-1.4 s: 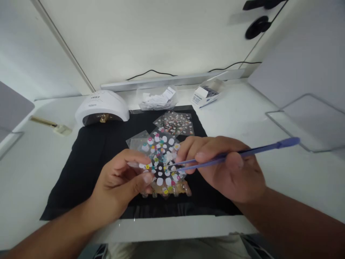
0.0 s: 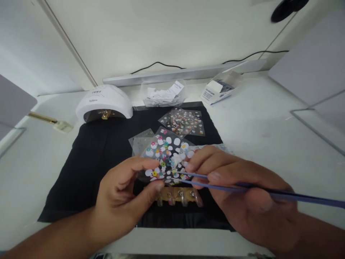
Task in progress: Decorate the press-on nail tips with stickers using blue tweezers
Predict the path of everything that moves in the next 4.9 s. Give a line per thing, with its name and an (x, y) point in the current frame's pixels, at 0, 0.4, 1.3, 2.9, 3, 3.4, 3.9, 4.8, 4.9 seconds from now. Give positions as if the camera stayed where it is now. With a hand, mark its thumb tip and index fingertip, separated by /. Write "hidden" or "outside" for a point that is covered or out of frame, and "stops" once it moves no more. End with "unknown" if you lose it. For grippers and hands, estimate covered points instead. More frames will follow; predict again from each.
blue tweezers: (259, 191) (258, 193) (247, 210) hidden hidden hidden (222, 204) (231, 212) (231, 213)
white and multicolored sticker sheet: (170, 158) (174, 174) (173, 171) (172, 174) (172, 174) (171, 174) (169, 170) (169, 176) (170, 176)
left hand: (158, 181)/(160, 164) (173, 202)/(174, 186) (168, 192)/(175, 182) (164, 193)/(170, 189) (164, 193)/(170, 189) (163, 194)/(172, 189) (164, 196)/(173, 186) (165, 200)/(175, 182) (164, 199)/(175, 184)
right hand: (265, 201)/(211, 184) (262, 197)/(209, 188) (264, 224)/(199, 206) unknown

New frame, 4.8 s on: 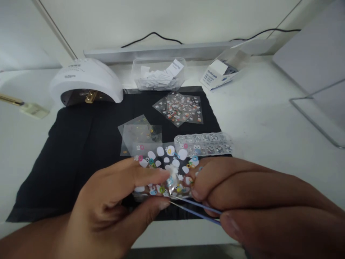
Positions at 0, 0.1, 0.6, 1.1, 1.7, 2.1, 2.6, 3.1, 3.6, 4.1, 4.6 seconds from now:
blue tweezers: hidden hidden hidden hidden hidden hidden hidden hidden hidden (227, 148) (208, 148)
white and multicolored sticker sheet: (167, 171) (167, 171) (168, 175) (168, 175) (167, 177) (167, 177) (166, 178) (164, 177) (146, 149) (138, 132) (138, 132)
small blue nail sticker: hidden hidden hidden hidden hidden hidden hidden hidden (174, 201) (174, 188) (163, 188)
left hand: (160, 196)/(173, 178) (159, 196)/(174, 180) (161, 198)/(173, 192) (162, 199)/(177, 190) (162, 207)/(175, 184) (163, 206)/(178, 188) (164, 206)/(178, 185) (165, 204)/(175, 180) (145, 163)/(143, 148) (144, 173)/(148, 148) (162, 200)/(164, 182)

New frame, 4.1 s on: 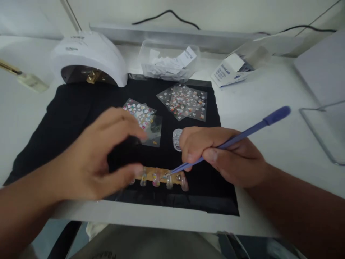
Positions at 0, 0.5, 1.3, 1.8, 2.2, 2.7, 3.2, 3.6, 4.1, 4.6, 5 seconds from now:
blue tweezers: (227, 144) (207, 142) (207, 140) (206, 139) (208, 139) (210, 140) (213, 142) (215, 142) (214, 142) (214, 142) (210, 140)
small blue nail sticker: (166, 176) (158, 180) (158, 178) stops
left hand: (138, 159)/(146, 134) (153, 185)/(157, 170) (153, 180)/(155, 173) stops
right hand: (205, 149)/(189, 163) (190, 155)/(183, 168) (186, 151)/(181, 166) (185, 150)/(181, 165) (185, 152)/(180, 166) (188, 153)/(181, 166) (186, 153)/(181, 167) (187, 153)/(182, 168) (188, 154)/(182, 168) (187, 153)/(181, 165) (187, 151)/(180, 163)

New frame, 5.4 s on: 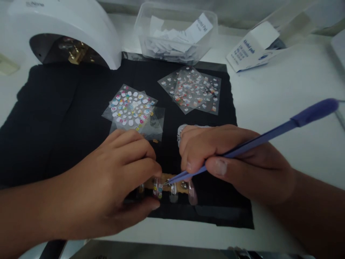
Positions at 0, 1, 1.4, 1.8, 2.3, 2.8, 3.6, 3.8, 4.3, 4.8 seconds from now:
blue tweezers: (247, 147) (245, 152) (240, 150) (240, 150) (242, 149) (246, 147) (266, 141) hidden hidden hidden
left hand: (154, 189)/(159, 183) (153, 189)/(156, 185) (154, 189)/(156, 185) (153, 187)/(157, 184) (152, 187)/(161, 182) (153, 191)/(157, 198) (157, 193)/(164, 194) (152, 191)/(164, 196) (153, 193)/(162, 196) (147, 188)/(164, 199)
right hand: (206, 163)/(192, 175) (209, 167)/(192, 182) (208, 169)/(190, 183) (206, 165)/(190, 180) (205, 169)/(190, 181) (207, 164)/(190, 180) (217, 153)/(199, 171) (239, 146)/(212, 163) (257, 135)/(227, 155) (262, 126)/(247, 155)

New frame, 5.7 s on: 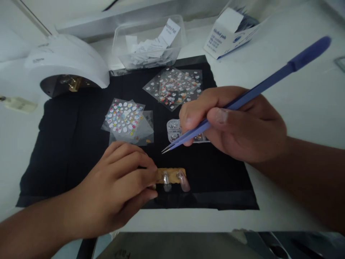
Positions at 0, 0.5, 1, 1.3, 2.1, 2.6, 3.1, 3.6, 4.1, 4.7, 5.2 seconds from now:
blue tweezers: (245, 98) (250, 97) (267, 108) hidden hidden hidden hidden hidden hidden hidden hidden
white and multicolored sticker sheet: (125, 118) (125, 118) (125, 115) (127, 113) (138, 114) (135, 114) (132, 127) hidden hidden (83, 165) hidden
left hand: (150, 183)/(158, 183) (142, 189)/(145, 154) (124, 124)/(114, 106) (124, 122)/(114, 108) (135, 123)/(129, 101) (132, 121)/(136, 114) (137, 140)/(143, 117) (103, 144)/(78, 90) (103, 145)/(79, 102) (107, 148)/(69, 110) (114, 150)/(83, 91)
right hand: (204, 110)/(189, 130) (225, 107)/(200, 125) (213, 112)/(189, 113) unknown

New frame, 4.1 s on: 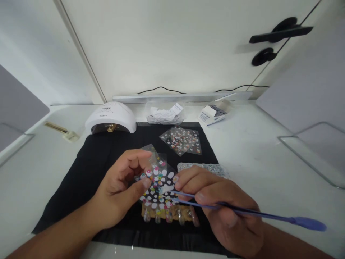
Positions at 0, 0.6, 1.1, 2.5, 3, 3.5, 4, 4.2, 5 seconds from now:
blue tweezers: (243, 211) (230, 210) (227, 204) (242, 196) (243, 204) (252, 209) (230, 203) (216, 200) (208, 211)
white and multicolored sticker sheet: (159, 185) (155, 185) (162, 182) (178, 188) (166, 163) (173, 173) (166, 192) (157, 210) (153, 206)
left hand: (150, 177)/(151, 154) (149, 179)/(148, 157) (154, 181)/(150, 148) (157, 199)/(169, 185) (153, 183)/(153, 167) (161, 200)/(161, 187) (152, 192)/(155, 173) (153, 192)/(157, 167) (152, 187)/(154, 169)
right hand: (227, 215)/(196, 202) (220, 218)/(189, 205) (227, 210)/(193, 200) (237, 202)/(203, 196) (256, 206)/(220, 197) (241, 209)/(206, 202) (246, 216)/(203, 207) (227, 212)/(191, 210) (217, 230)/(179, 219)

